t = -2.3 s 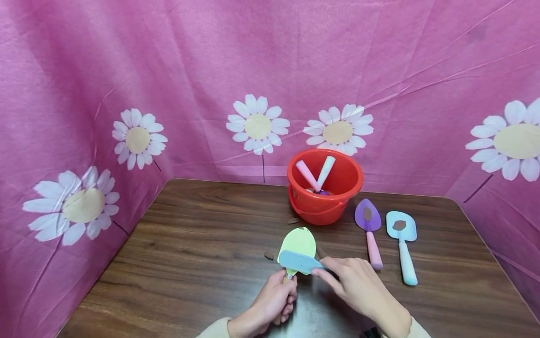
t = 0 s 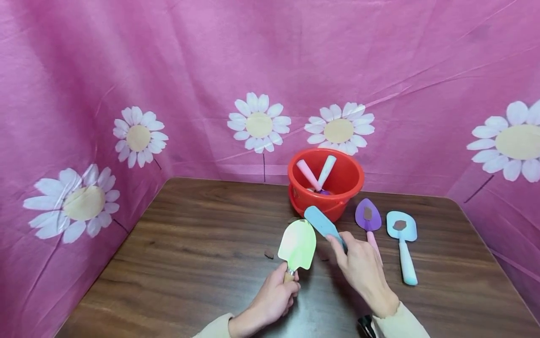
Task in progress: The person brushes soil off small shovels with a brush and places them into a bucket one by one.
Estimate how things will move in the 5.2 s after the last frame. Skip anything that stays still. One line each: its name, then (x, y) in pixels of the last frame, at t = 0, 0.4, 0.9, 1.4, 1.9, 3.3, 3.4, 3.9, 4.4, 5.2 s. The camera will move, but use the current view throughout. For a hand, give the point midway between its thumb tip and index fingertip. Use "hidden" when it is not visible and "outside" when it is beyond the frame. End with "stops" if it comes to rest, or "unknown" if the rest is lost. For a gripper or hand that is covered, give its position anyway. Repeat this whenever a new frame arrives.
light green shovel with wooden handle: (296, 253) (293, 262) (297, 262) (303, 262) (294, 264) (302, 264) (302, 265) (296, 262) (298, 246) (300, 267)
light blue brush: (327, 229) (303, 251) (308, 251) (332, 228) (316, 256) (318, 245) (324, 240) (316, 253) (314, 266) (319, 258)
left hand: (304, 289) (306, 288) (307, 291) (308, 297) (301, 291) (308, 298) (307, 300) (301, 294) (296, 294) (299, 298)
right hand: (339, 243) (318, 264) (321, 265) (342, 242) (330, 269) (331, 259) (336, 254) (331, 267) (329, 279) (334, 269)

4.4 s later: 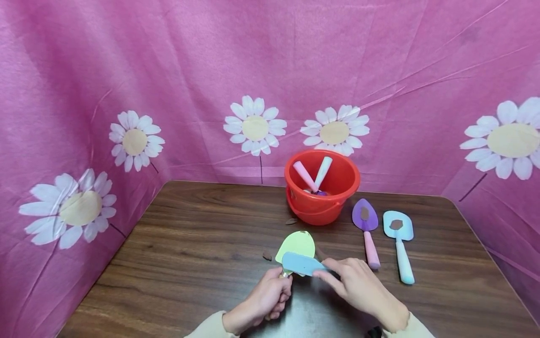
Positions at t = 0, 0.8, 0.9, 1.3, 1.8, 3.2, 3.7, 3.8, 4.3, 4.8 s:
light green shovel with wooden handle: (295, 248) (297, 268) (296, 273) (297, 269) (302, 265) (310, 180) (314, 185) (317, 186) (312, 190) (312, 190)
light blue brush: (311, 267) (316, 258) (313, 264) (322, 257) (336, 252) (336, 259) (338, 259) (339, 259) (341, 259) (351, 256)
left hand: (294, 295) (298, 299) (296, 298) (295, 303) (297, 295) (299, 191) (300, 189) (302, 188) (293, 180) (290, 196)
right hand: (327, 279) (332, 270) (330, 277) (339, 270) (347, 261) (349, 270) (350, 272) (351, 272) (355, 274) (367, 271)

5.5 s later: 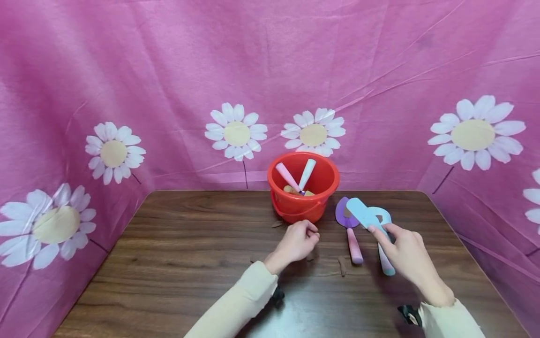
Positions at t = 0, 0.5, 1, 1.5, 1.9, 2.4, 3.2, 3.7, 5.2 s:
light blue brush: (369, 219) (372, 221) (372, 221) (374, 222) (377, 221) (377, 220) (336, 241) (307, 259) (307, 263)
purple shovel with pink handle: (349, 228) (349, 228) (350, 228) (348, 227) (350, 225) (344, 235) (301, 273) (291, 276) (288, 277)
left hand: (323, 236) (355, 253) (365, 253) (362, 253) (361, 245) (353, 261) (326, 321) (316, 322) (308, 322)
right hand: (387, 237) (387, 237) (386, 237) (389, 237) (393, 238) (393, 237) (348, 254) (323, 271) (323, 274)

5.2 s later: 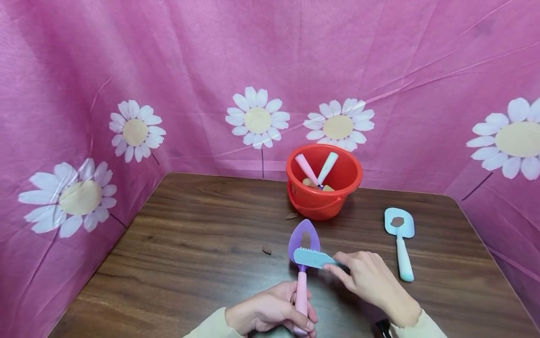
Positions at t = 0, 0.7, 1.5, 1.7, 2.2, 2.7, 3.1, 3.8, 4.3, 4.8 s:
light blue brush: (321, 260) (324, 246) (321, 252) (324, 245) (324, 249) (326, 248) (329, 238) (322, 251) (322, 253) (322, 243)
purple shovel with pink handle: (302, 272) (303, 273) (302, 272) (303, 272) (298, 265) (301, 266) (303, 266) (299, 262) (300, 267) (300, 269)
left hand: (319, 319) (318, 322) (314, 320) (316, 320) (315, 307) (310, 308) (311, 309) (315, 289) (314, 298) (313, 302)
right hand: (338, 273) (340, 260) (340, 265) (341, 259) (343, 261) (345, 260) (347, 254) (340, 264) (339, 265) (339, 256)

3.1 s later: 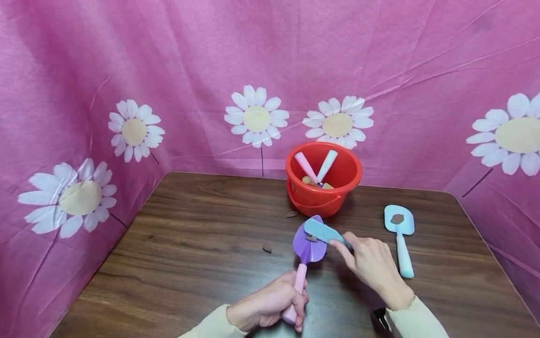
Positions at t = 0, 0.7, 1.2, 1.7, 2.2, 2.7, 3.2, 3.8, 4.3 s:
light blue brush: (329, 236) (322, 248) (322, 251) (322, 241) (324, 234) (313, 252) (312, 238) (306, 252) (310, 241)
purple shovel with pink handle: (303, 264) (299, 259) (300, 265) (300, 267) (297, 266) (291, 265) (288, 269) (285, 269) (286, 278)
left hand: (312, 306) (315, 287) (314, 296) (313, 300) (311, 296) (305, 297) (302, 302) (299, 299) (298, 309)
right hand: (347, 252) (340, 261) (338, 263) (339, 254) (340, 250) (330, 263) (328, 250) (323, 261) (325, 253)

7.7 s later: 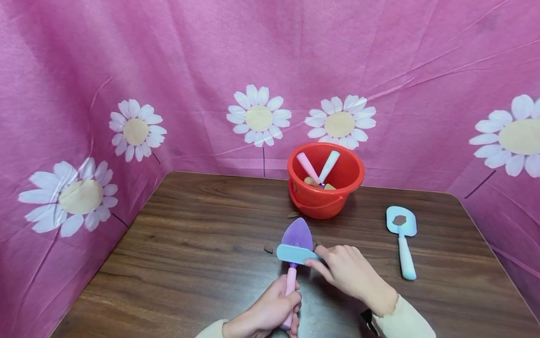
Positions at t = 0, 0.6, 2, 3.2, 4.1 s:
light blue brush: (304, 256) (316, 235) (335, 223) (314, 244) (314, 256)
left hand: (308, 299) (307, 309) (302, 288) (312, 289) (307, 291)
right hand: (319, 268) (332, 248) (349, 238) (329, 258) (327, 265)

